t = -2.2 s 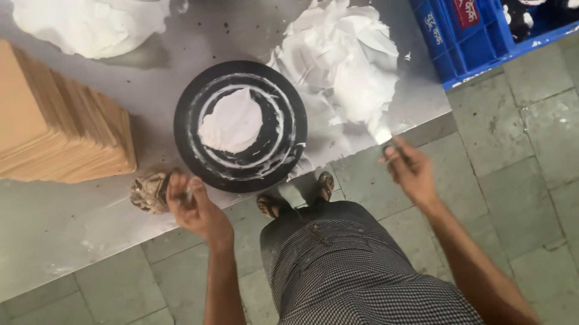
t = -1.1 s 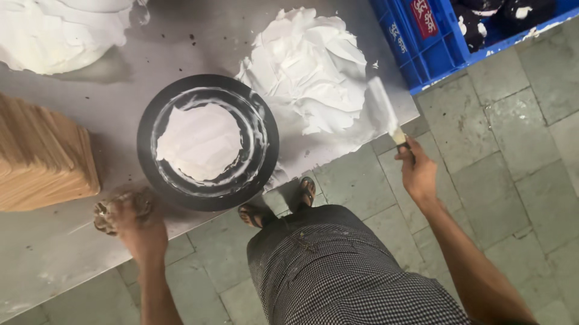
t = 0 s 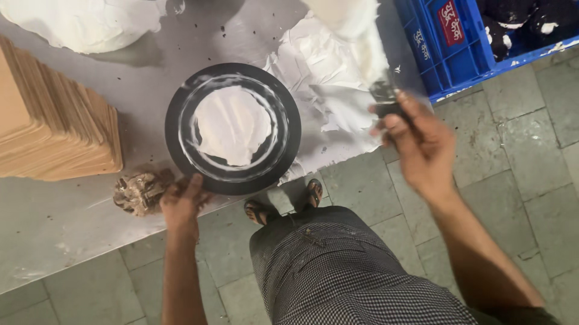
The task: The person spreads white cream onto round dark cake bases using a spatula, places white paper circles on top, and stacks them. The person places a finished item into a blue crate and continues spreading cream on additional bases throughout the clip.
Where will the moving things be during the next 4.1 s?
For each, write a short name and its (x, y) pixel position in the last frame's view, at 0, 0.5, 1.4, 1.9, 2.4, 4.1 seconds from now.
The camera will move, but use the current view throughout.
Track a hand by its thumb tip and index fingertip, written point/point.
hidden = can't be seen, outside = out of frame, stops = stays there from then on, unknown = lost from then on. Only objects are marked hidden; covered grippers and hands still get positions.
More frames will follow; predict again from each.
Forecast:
metal spatula with black handle: (375, 77) (284, 116) (269, 156) (256, 166) (267, 135) (289, 141)
left hand: (199, 177)/(195, 175) (203, 183)/(194, 177) (214, 189)/(218, 185) (199, 186)/(215, 187) (208, 190)/(226, 190) (298, 199)/(294, 190)
right hand: (389, 127)/(388, 99) (338, 155)/(310, 138) (314, 179)/(292, 171) (305, 174)/(282, 167) (310, 166)/(283, 150) (326, 169)/(312, 155)

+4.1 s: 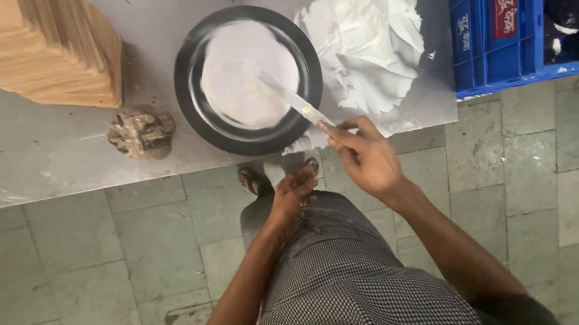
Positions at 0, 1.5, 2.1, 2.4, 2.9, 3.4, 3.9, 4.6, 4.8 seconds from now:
metal spatula with black handle: (306, 109) (411, 42) outside (221, 81) (240, 99) (238, 94) (201, 77) (212, 84) (225, 95)
black round cake turntable: (248, 81) (248, 83) (258, 78) stops
round cake covered in white cream: (249, 73) (249, 74) (266, 63) (271, 61) (264, 62) (262, 66) (264, 72) (262, 70) (264, 67)
left hand: (299, 173)/(296, 163) (221, 145)/(227, 152) (243, 141)/(243, 135) (244, 135)/(240, 126) (245, 132)/(237, 120) (249, 132)/(242, 127) (257, 136)/(249, 130) (246, 132)/(242, 131) (243, 131)/(234, 130)
right hand: (339, 146)/(327, 129) (413, 63)/(411, 56) (386, 5)/outside (266, 68)/(228, 56) (271, 87)/(267, 81) (244, 70)/(248, 73) (216, 65)/(212, 64) (229, 67)/(226, 73) (233, 75)/(231, 76)

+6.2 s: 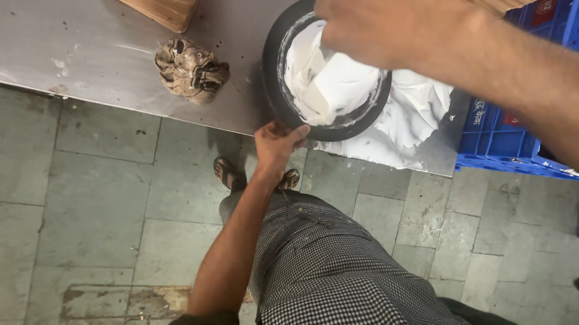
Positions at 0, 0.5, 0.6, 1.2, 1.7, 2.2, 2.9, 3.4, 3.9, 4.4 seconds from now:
metal spatula with black handle: (319, 56) (332, 71) (328, 83) (321, 65) (327, 83) (355, 30) (366, 48) (328, 76) (323, 72) (329, 89)
round cake covered in white cream: (337, 70) (333, 69) (333, 65) (336, 70) (332, 69) (331, 51) (318, 59) (335, 64) stops
left hand: (298, 120)/(291, 119) (287, 109)/(276, 106) (288, 105)/(281, 104) (303, 122)/(293, 123) (282, 104)/(270, 100) (231, 52)/(231, 51) (247, 76)/(247, 75) (302, 128)/(291, 120) (295, 117)/(284, 114) (283, 110)/(275, 107)
right hand: (360, 46)/(350, 45) (367, 53)/(365, 52) (366, 52)/(364, 50) (363, 43)/(352, 38) (367, 53)/(366, 50) (352, 92)/(360, 90) (368, 100)/(372, 98) (364, 55)/(363, 51) (359, 53)/(355, 48) (366, 63)/(364, 59)

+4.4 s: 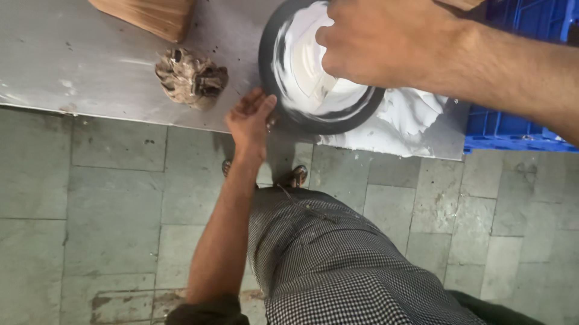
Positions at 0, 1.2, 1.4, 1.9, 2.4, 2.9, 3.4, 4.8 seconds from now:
metal spatula with black handle: (326, 83) (346, 42) (430, 81) (423, 181) (380, 155) (383, 182) (367, 111) (355, 160)
black round cake turntable: (323, 66) (317, 64) (310, 66) (297, 63) (287, 61) (308, 69) (310, 70) (304, 66)
round cake covered in white cream: (328, 59) (323, 53) (317, 62) (293, 57) (284, 55) (309, 63) (309, 64) (302, 63)
left hand: (284, 108)/(275, 106) (220, 52)/(220, 53) (226, 78)/(230, 79) (286, 137)/(280, 128) (219, 113)/(217, 111) (259, 115)/(278, 127) (268, 10)/(271, 29) (256, 113)/(252, 108)
right hand: (360, 54)/(357, 51) (367, 90)/(366, 83) (469, 103)/(453, 86) (421, 194)/(418, 190) (384, 174)/(377, 169) (370, 197)/(384, 183) (372, 144)/(378, 123) (355, 180)/(360, 166)

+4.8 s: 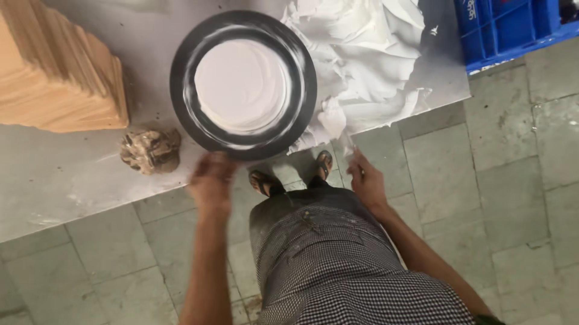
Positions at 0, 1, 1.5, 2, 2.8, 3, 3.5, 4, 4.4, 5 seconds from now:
metal spatula with black handle: (346, 144) (426, 177) (338, 97) (310, 101) (302, 111) (300, 112) (298, 115) (295, 121) (294, 122) (290, 122)
left hand: (218, 152)/(215, 147) (183, 40)/(194, 49) (335, 182)/(332, 148) (342, 178)/(320, 127) (338, 185)/(317, 136) (339, 185)/(317, 136) (335, 186)/(314, 138) (331, 190)/(312, 143) stops
right hand: (352, 166)/(355, 148) (413, 199)/(415, 189) (361, 131)/(352, 112) (334, 134)/(325, 115) (326, 144)/(320, 129) (327, 145)/(319, 127) (327, 149)/(317, 130) (324, 152)/(313, 133) (321, 154)/(312, 133) (316, 154)/(308, 136)

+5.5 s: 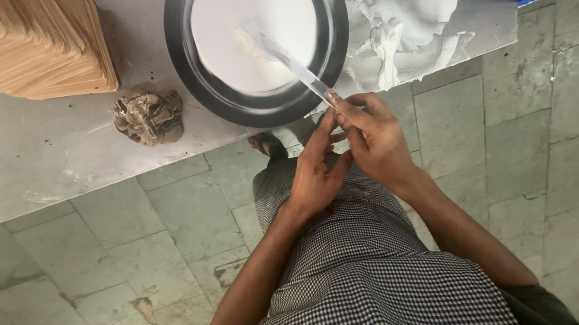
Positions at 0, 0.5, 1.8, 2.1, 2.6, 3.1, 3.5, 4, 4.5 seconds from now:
metal spatula with black handle: (313, 83) (417, 85) (399, 157) (487, 102) (526, 25) (353, 78) (335, 90) (324, 83) (327, 82)
black round cake turntable: (256, 37) (251, 34) (264, 37) (260, 35) (261, 31) (263, 30) stops
round cake covered in white cream: (253, 32) (245, 29) (267, 32) (260, 30) (261, 24) (265, 22) (270, 19) (271, 16) (273, 15)
left hand: (349, 157)/(329, 109) (286, 131)/(278, 126) (228, 117)/(225, 110) (236, 115)/(231, 112) (249, 109)/(239, 100) (207, 114)/(253, 92) (210, 114)/(251, 90) (230, 122)/(262, 103) (240, 122)/(269, 105)
right hand: (343, 117)/(331, 96) (410, 103)/(412, 80) (402, 168)/(389, 172) (474, 129)/(457, 127) (493, 64)/(500, 42) (378, 94)/(369, 86) (350, 110)/(329, 91) (339, 101)/(320, 82) (346, 99)/(323, 81)

